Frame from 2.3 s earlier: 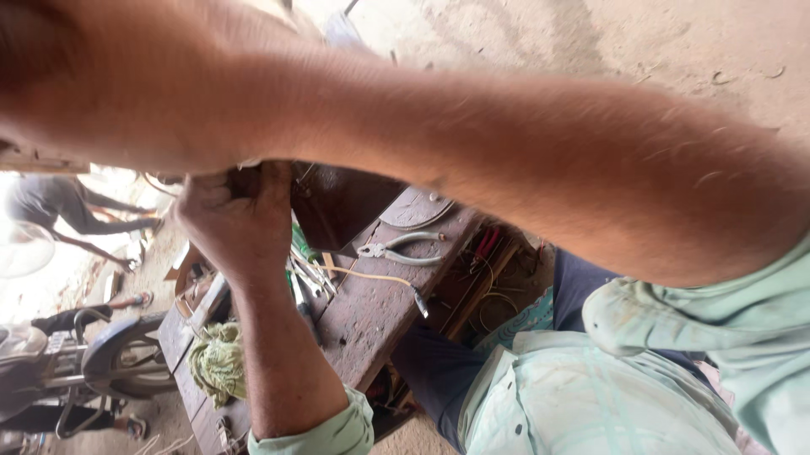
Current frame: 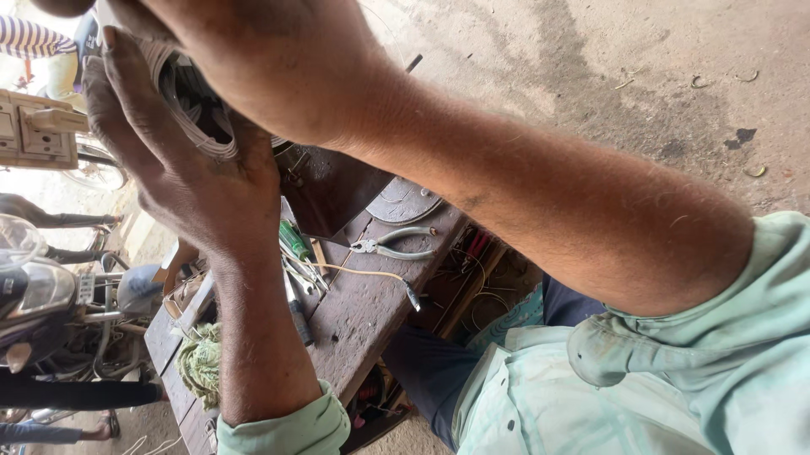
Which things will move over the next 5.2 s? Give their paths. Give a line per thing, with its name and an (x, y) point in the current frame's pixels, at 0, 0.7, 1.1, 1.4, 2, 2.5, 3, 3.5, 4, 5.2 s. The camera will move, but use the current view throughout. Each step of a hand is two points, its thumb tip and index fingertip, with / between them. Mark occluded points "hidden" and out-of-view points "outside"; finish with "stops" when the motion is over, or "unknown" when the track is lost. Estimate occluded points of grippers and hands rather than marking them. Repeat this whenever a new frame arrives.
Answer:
long flat wooden stick: hidden (218, 26) outside hidden hidden hidden hidden hidden (240, 83) (289, 41)
cylindrical motor stator with wire windings: (196, 99) (184, 111) (173, 130) (191, 117) (189, 125) (194, 147) (188, 117) (203, 107) (198, 89) (191, 92)
left hand: (241, 113)/(123, 75) (266, 147)/(119, 123) (261, 131)/(115, 104) (260, 122)/(118, 95) (264, 145)/(118, 92) (243, 148)/(143, 92) (239, 142)/(136, 88) (246, 167)/(133, 96) (258, 134)/(203, 133) (250, 112)/(206, 106)
right hand: (149, 23)/(115, 2) (125, 48)/(109, 83) outside (70, 19)/(77, 68) (89, 33)/(74, 15) (121, 69)/(85, 73) (136, 30)/(108, 72) (191, 11)/(167, 85) (210, 27)/(167, 23) (179, 39)/(136, 79)

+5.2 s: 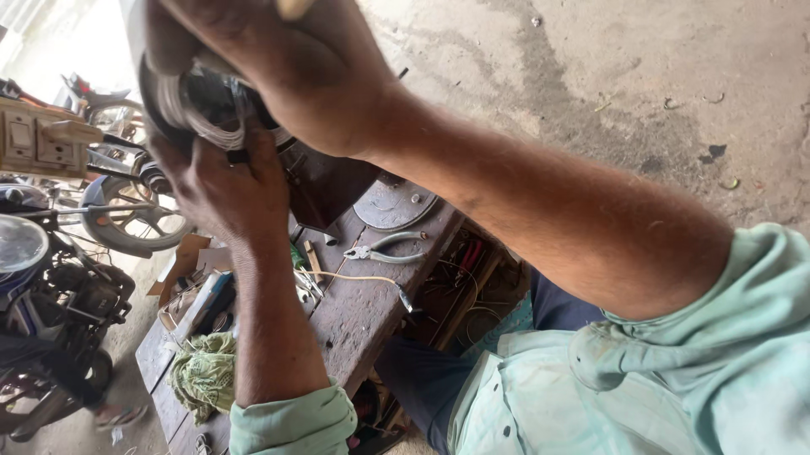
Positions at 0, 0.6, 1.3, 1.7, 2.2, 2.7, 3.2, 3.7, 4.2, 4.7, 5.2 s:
long flat wooden stick: (294, 8) outside outside outside outside outside outside outside outside outside outside
cylindrical motor stator with wire windings: (196, 91) (193, 93) (195, 100) (200, 76) (197, 81) (190, 86) (194, 91) (183, 96) (170, 101) (158, 120) (167, 111)
left hand: (251, 109)/(210, 106) (255, 113)/(225, 99) (256, 112)/(220, 115) (249, 114)/(211, 111) (251, 122)/(221, 113) (262, 116)/(228, 105) (258, 99)/(209, 105) (255, 97)/(230, 109) (256, 96)/(239, 108) (247, 109)/(240, 123) (256, 108)/(244, 113)
right hand: outside/(157, 38) (188, 17)/(138, 5) (166, 16)/(158, 99) outside outside outside/(151, 6) (187, 9)/outside (88, 16)/outside outside outside (128, 16)/outside

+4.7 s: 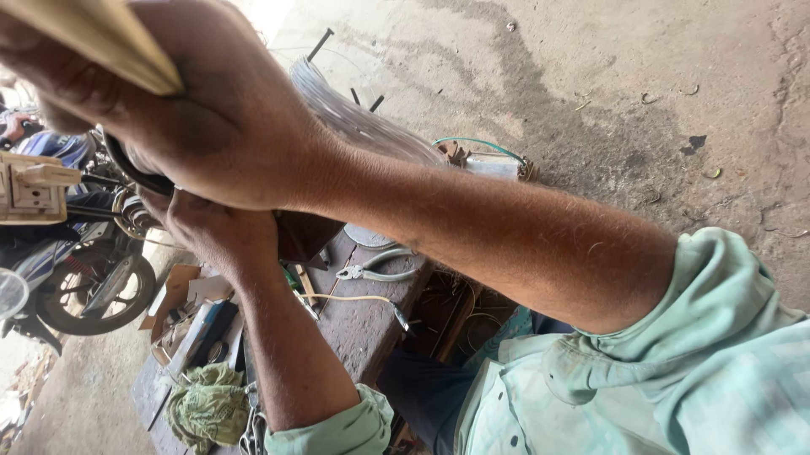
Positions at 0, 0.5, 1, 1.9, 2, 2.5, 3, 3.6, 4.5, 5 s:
long flat wooden stick: (111, 40) (174, 54) (186, 43) (207, 18) (261, 42) (301, 66) (343, 46) (309, 35) (345, 53) (322, 41)
cylindrical motor stator with wire windings: (142, 164) (147, 158) (141, 152) (153, 136) (148, 150) (155, 144) (148, 93) (165, 121) (182, 122) (196, 122)
left hand: (229, 146)/(223, 158) (238, 146)/(226, 150) (246, 141)/(218, 131) (239, 151)/(223, 148) (238, 156)/(227, 162) (251, 163)/(210, 145) (255, 165)/(230, 154) (249, 171)/(219, 150) (142, 205)/(108, 179) (158, 116)/(172, 40)
right hand: (70, 73)/outside (104, 83)/(58, 44) (82, 61)/(52, 84) (123, 54)/(59, 22) (101, 87)/(33, 59) (150, 111)/(150, 145) (121, 99)/(149, 170) (193, 37)/(139, 25) (226, 58)/(170, 37) (202, 28)/(157, 65)

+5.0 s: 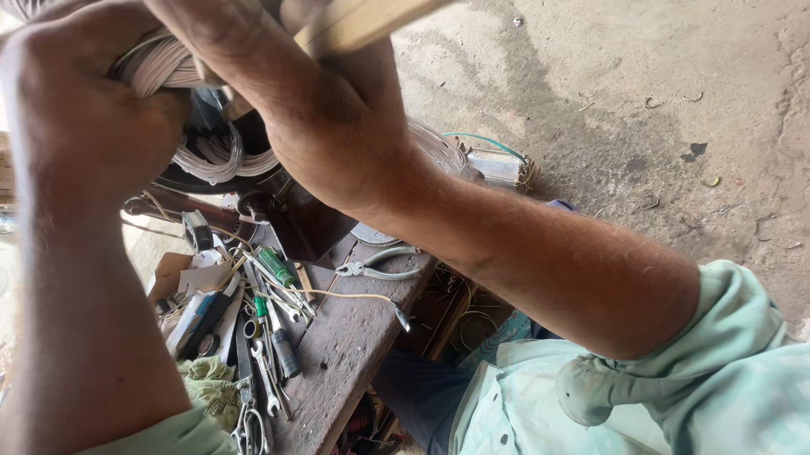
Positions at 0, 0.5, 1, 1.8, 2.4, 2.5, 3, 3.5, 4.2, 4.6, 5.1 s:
long flat wooden stick: (358, 23) outside (532, 91) (525, 105) (271, 91) (239, 333) (320, 277) (346, 257) stops
cylindrical motor stator with wire windings: (209, 107) (177, 57) (178, 69) (173, 80) (211, 114) (211, 114) (211, 114) (194, 121) (195, 94) (195, 103) (207, 105)
left hand: (159, 97)/(178, 14) (145, 119)/(85, 66) (213, 141)/(85, 93) (184, 146)/(87, 102) (145, 243)/(104, 226) (145, 284)/(133, 273) (237, 363)/(232, 361) (230, 244)/(197, 208) (238, 173)/(227, 164) (250, 176)/(232, 160) (242, 171)/(241, 155)
right hand: outside/(171, 40) outside/(198, 13) (292, 19)/(233, 76) (289, 15)/(220, 90) (240, 207)/(244, 215) (289, 363)/(325, 347) (308, 301)/(327, 300) (268, 138)/(239, 129) (299, 133)/(319, 143) (291, 128)/(320, 137) (311, 136)/(310, 141)

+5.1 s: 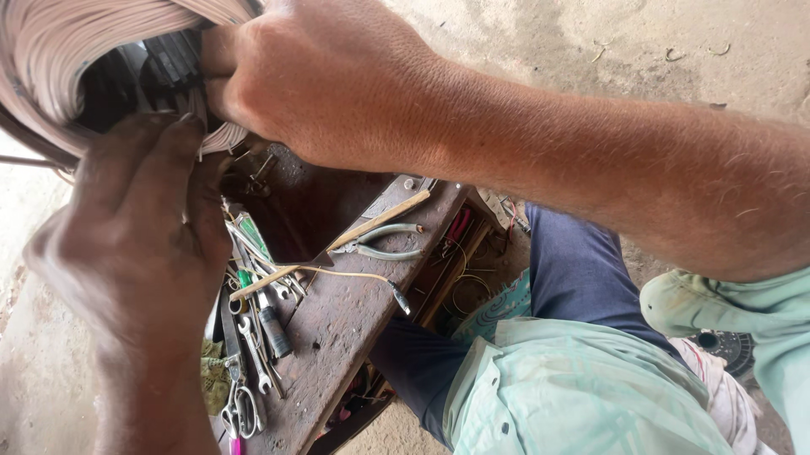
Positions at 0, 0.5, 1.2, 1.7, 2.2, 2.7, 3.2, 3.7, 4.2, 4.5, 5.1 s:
cylindrical motor stator with wire windings: (127, 63) (131, 69) (132, 66) (134, 66) (118, 72) (104, 73) (87, 49) (127, 114) (108, 87) (108, 68) (112, 84)
dark brown metal swivel stand: (310, 202) (310, 202) (310, 202) (310, 202) (310, 202) (303, 196) (279, 173) (300, 195) (306, 206) stops
left hand: (195, 155)/(191, 133) (215, 186)/(210, 181) (190, 209)/(185, 199) (208, 190)/(166, 157) (243, 200)/(161, 127) (262, 185)/(189, 112) (248, 159)/(120, 163) (281, 174)/(115, 86) (253, 176)/(126, 50) (248, 141)/(151, 86) (239, 151)/(149, 132)
right hand: (287, 103)/(287, 111) (267, 104)/(278, 117) (257, 116)/(247, 111) (261, 110)/(268, 112) (273, 111)/(303, 99) (246, 91)/(225, 80) (267, 67)/(222, 21) (263, 109)/(203, 63) (244, 138)/(255, 94) (289, 85)/(282, 88) (287, 92)/(294, 95)

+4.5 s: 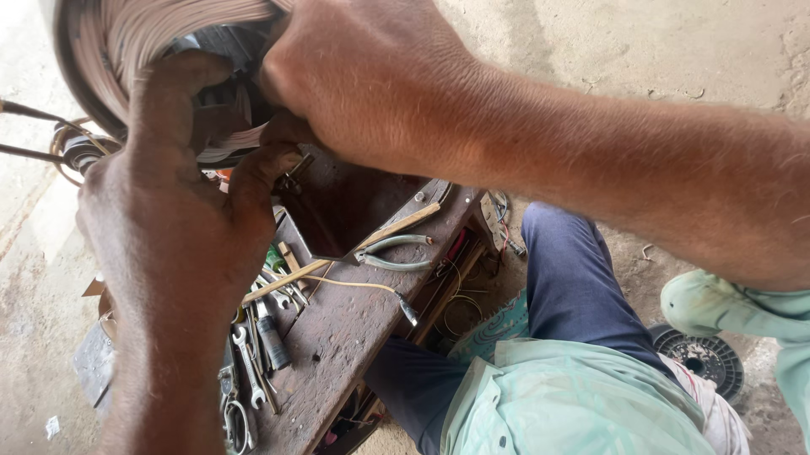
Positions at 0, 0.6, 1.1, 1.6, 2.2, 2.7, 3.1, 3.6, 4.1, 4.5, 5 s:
cylindrical motor stator with wire windings: (177, 57) (173, 72) (172, 77) (181, 81) (188, 80) (202, 68) (212, 75) (219, 87) (230, 61) (218, 47) (168, 67)
dark brown metal swivel stand: (344, 200) (344, 200) (344, 200) (330, 217) (317, 197) (323, 192) (319, 219) (340, 175) (379, 133) (376, 124) (311, 179)
left hand: (295, 140)/(217, 78) (279, 150)/(206, 122) (254, 141)/(192, 110) (248, 153)/(44, 110) (235, 122)/(63, 96) (243, 109)/(88, 82) (284, 153)/(129, 126) (315, 205)/(167, 185) (379, 188)/(240, 194) (372, 186)/(209, 184) (278, 244)/(181, 190)
right hand: (330, 91)/(323, 93) (325, 98)/(332, 102) (323, 100)/(322, 98) (289, 130)/(301, 120) (296, 136)/(313, 123) (304, 134)/(317, 113) (349, 166)/(377, 157) (366, 97)/(370, 95) (431, 37)/(411, 30) (426, 53)/(414, 49) (331, 211)/(317, 197)

